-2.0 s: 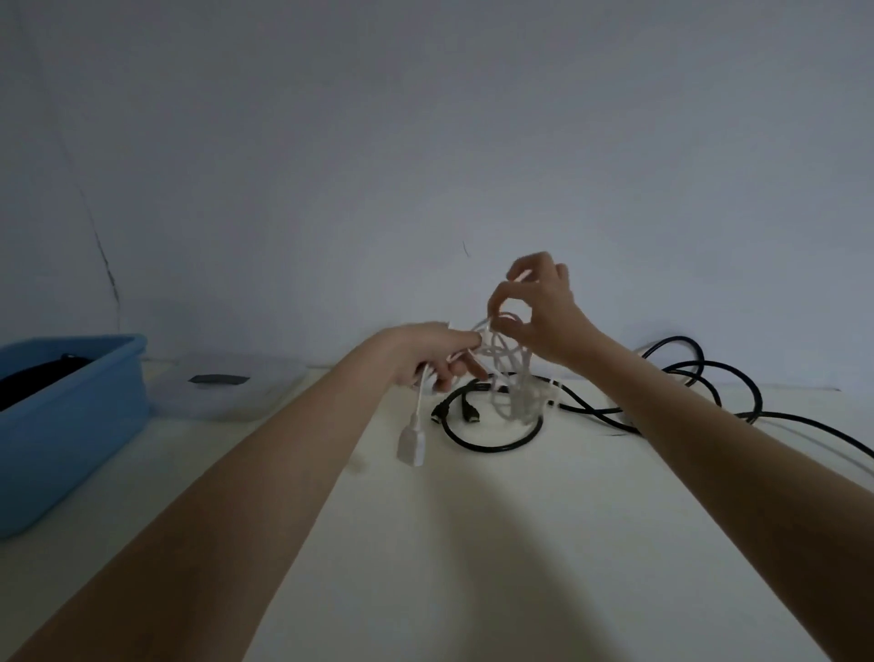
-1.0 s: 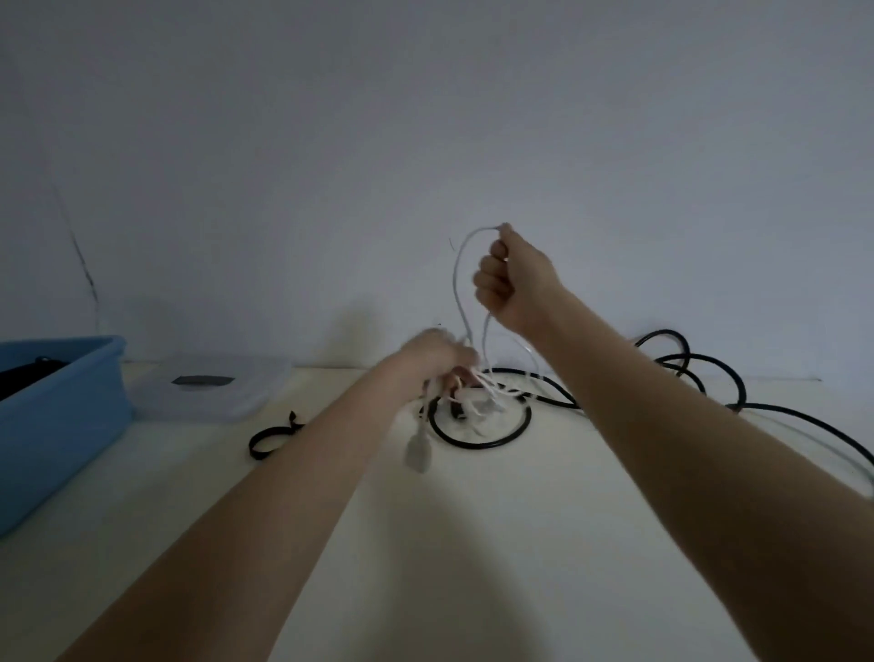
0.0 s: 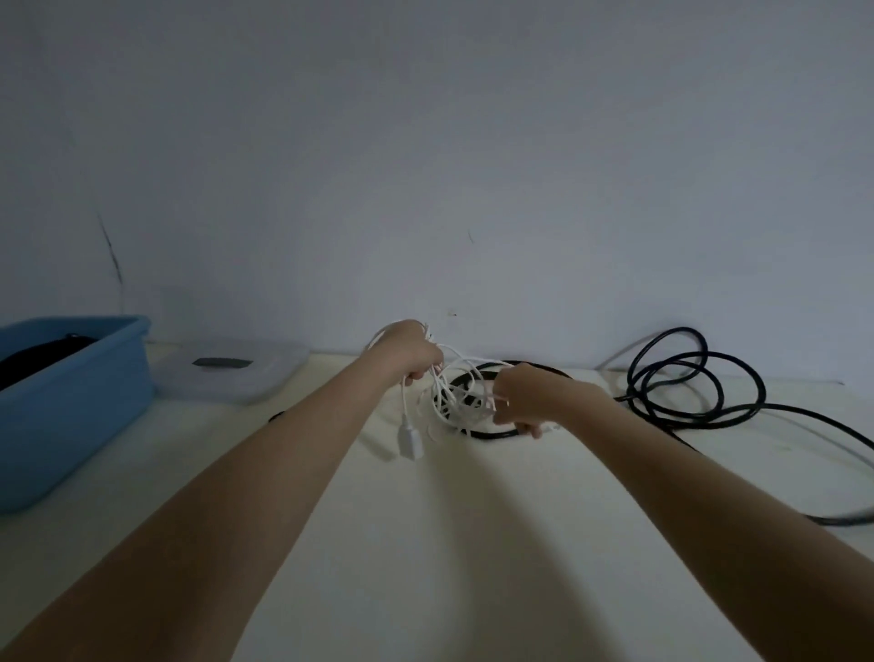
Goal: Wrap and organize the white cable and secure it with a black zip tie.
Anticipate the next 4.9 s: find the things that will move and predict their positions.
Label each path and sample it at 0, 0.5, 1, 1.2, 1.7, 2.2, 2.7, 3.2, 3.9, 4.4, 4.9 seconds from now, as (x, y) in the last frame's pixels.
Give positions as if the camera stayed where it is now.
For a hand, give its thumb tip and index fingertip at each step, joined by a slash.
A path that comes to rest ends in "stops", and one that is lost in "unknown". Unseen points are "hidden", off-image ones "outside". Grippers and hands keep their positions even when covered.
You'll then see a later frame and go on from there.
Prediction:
white power cable: (457, 385) (470, 318) (473, 342) (462, 355) (477, 347) (463, 321) (478, 326) (467, 331) (470, 331) (462, 303) (449, 334)
left hand: (432, 364)/(426, 368) (440, 343)/(431, 349) (454, 309)/(477, 315) (480, 311)/(451, 336) (467, 321)/(464, 329) (484, 293)/(454, 304) (467, 327)/(452, 315) (469, 329)/(451, 321) (469, 320)/(470, 331) (449, 286)/(442, 293) (453, 303)/(442, 305)
right hand: (494, 417)/(505, 417) (542, 242)/(528, 265) (494, 340)/(502, 362) (492, 348)/(490, 352) (521, 303)/(519, 306) (491, 342)/(479, 336) (503, 328)/(499, 320) (482, 341)/(483, 340) (522, 358)/(502, 354) (510, 320)/(502, 314) (463, 316)/(465, 319)

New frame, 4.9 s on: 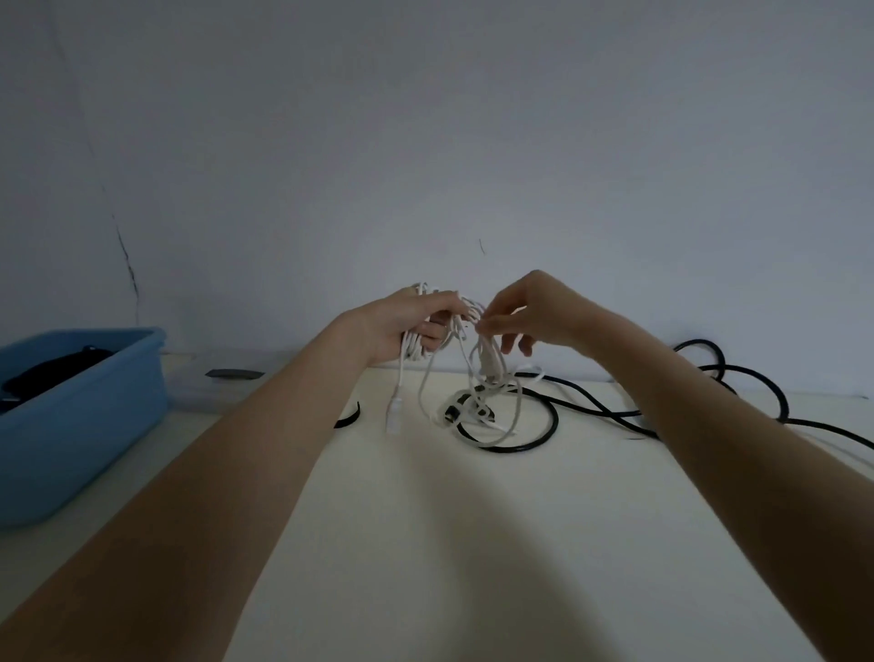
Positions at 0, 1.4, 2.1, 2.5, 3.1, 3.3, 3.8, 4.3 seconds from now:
white power cable: (464, 348) (490, 309) (477, 352) (491, 327) (495, 339) (498, 344) (492, 358) (476, 356)
left hand: (468, 317)/(458, 319) (516, 126)/(541, 111) (506, 381)/(522, 383) (511, 287)/(548, 231) (481, 329)/(478, 323) (504, 326)/(498, 323) (493, 345)/(481, 324) (474, 344)/(466, 333)
right hand: (479, 330)/(480, 332) (488, 341)/(494, 379) (511, 307)/(532, 317) (507, 335)/(509, 323) (535, 315)/(526, 330) (531, 305)/(520, 321) (502, 318)/(495, 326) (504, 329)/(498, 317)

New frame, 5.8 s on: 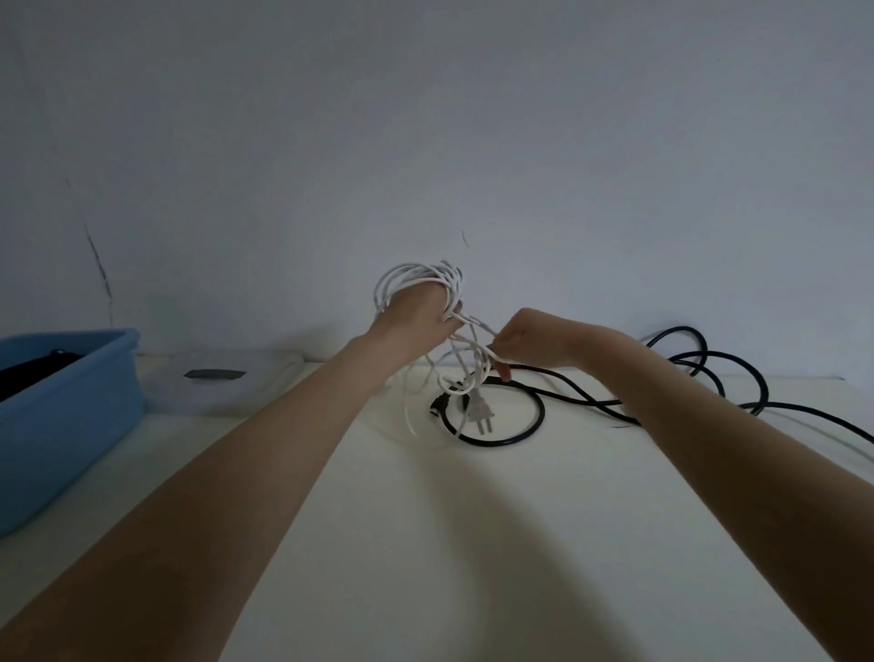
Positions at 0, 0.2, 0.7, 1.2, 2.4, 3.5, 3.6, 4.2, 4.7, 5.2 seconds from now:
white power cable: (451, 334) (450, 341) (454, 350) (447, 349) (478, 354) (455, 343) (446, 337) (446, 331) (464, 355) (453, 305)
left hand: (457, 308)/(441, 320) (462, 326)/(450, 335) (454, 340)/(449, 336) (455, 330)/(445, 321) (499, 319)/(486, 338) (441, 306)/(426, 346) (421, 287)/(420, 323) (447, 272)/(466, 296) (499, 318)/(486, 339) (465, 253)/(468, 261)
right hand: (490, 350)/(505, 379) (483, 362)/(496, 386) (493, 318)/(488, 314) (507, 333)/(493, 323) (509, 328)/(495, 329) (618, 305)/(619, 293) (601, 300)/(600, 296) (497, 312)/(493, 320) (485, 317)/(481, 315) (513, 338)/(494, 327)

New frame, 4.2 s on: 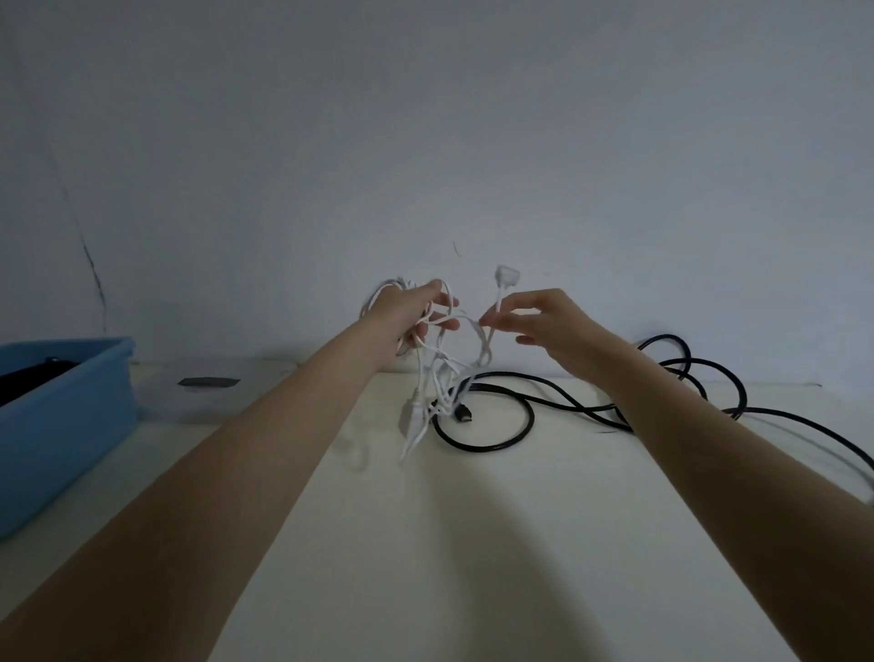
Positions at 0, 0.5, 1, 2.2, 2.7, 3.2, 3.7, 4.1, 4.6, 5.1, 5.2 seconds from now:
white power cable: (437, 338) (454, 362) (443, 313) (399, 312) (414, 298) (401, 289) (382, 314) (410, 312) (435, 321) (439, 308) (438, 321)
left hand: (438, 281)/(456, 305) (488, 326)/(476, 346) (455, 263)/(458, 271) (372, 270)/(363, 288) (410, 221)/(400, 241) (379, 230)/(362, 251) (405, 264)/(394, 289) (408, 253)/(401, 279) (386, 269)/(386, 301) (358, 232)/(379, 254) (376, 229)/(390, 256)
right hand: (486, 320)/(482, 328) (475, 325)/(470, 322) (502, 345)/(483, 335) (558, 329)/(555, 336) (443, 334)/(436, 339) (553, 308)/(546, 313) (512, 330)/(502, 317) (455, 313)/(464, 322) (519, 288)/(509, 309) (553, 349)/(538, 352) (557, 359)/(538, 354)

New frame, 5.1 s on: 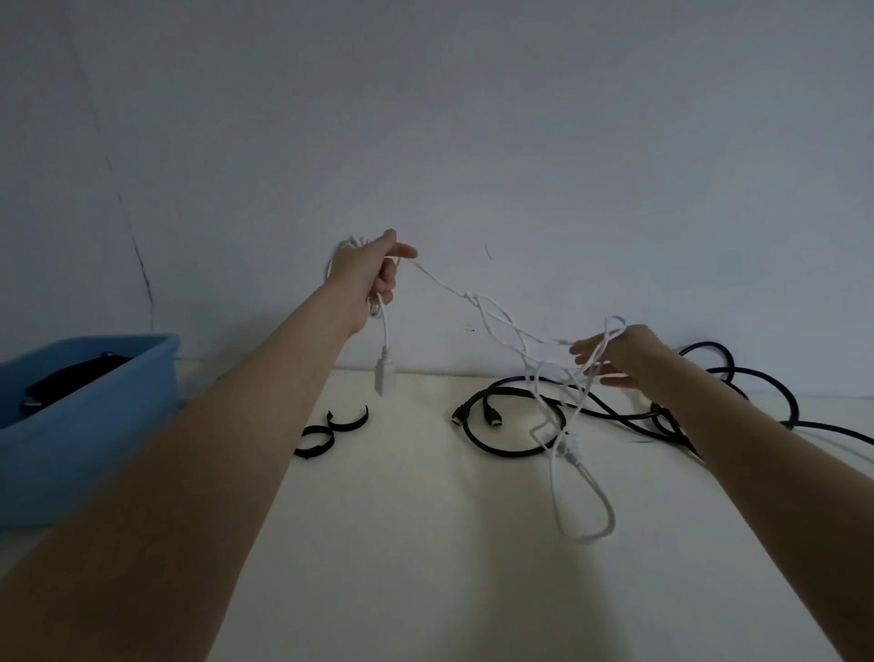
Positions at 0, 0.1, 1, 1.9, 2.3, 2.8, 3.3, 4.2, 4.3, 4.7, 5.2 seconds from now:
white power cable: (471, 311) (471, 324) (378, 313) (408, 270) (387, 213) (442, 356) (444, 331) (455, 365) (463, 360) (472, 273) (480, 322)
left hand: (393, 235)/(413, 256) (411, 232)/(425, 259) (325, 188)/(354, 195) (397, 152)/(373, 148) (401, 88)/(354, 66) (476, 365)/(484, 358) (467, 265)/(509, 269) (492, 384)/(529, 383) (511, 363)/(563, 356) (501, 209)/(473, 173) (500, 318)/(499, 323)
right hand: (587, 354)/(572, 357) (592, 365)/(571, 360) (596, 394)/(597, 396) (457, 351)/(480, 366) (512, 359)/(522, 380) (518, 229)/(523, 257) (520, 355)/(543, 327) (481, 316)/(529, 308) (488, 300)/(532, 310) (477, 376)/(488, 382) (514, 334)/(509, 344)

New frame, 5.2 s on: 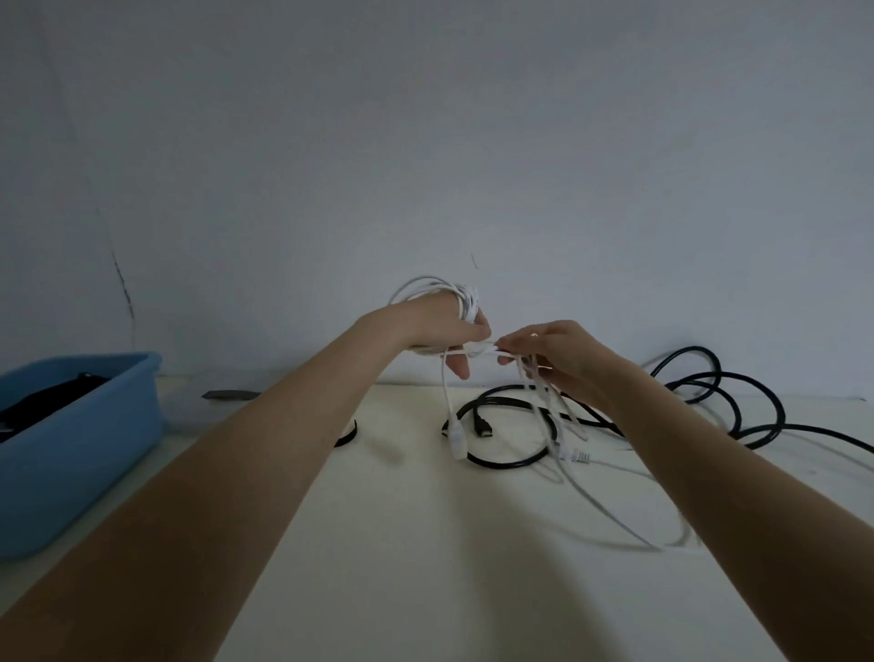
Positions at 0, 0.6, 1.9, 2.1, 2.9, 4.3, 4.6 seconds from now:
white power cable: (467, 334) (471, 347) (392, 325) (386, 338) (401, 315) (401, 333) (391, 335)
left hand: (487, 329)/(486, 334) (491, 361)/(464, 369) (374, 326)/(386, 336) (373, 328)/(376, 343) (410, 293)/(412, 307) (417, 341)/(423, 350) (390, 346)/(392, 347)
right hand: (502, 345)/(497, 356) (573, 312)/(567, 324) (579, 257)/(582, 280) (597, 182)/(596, 234) (409, 296)/(442, 312) (434, 320)/(455, 342) (547, 284)/(553, 308)

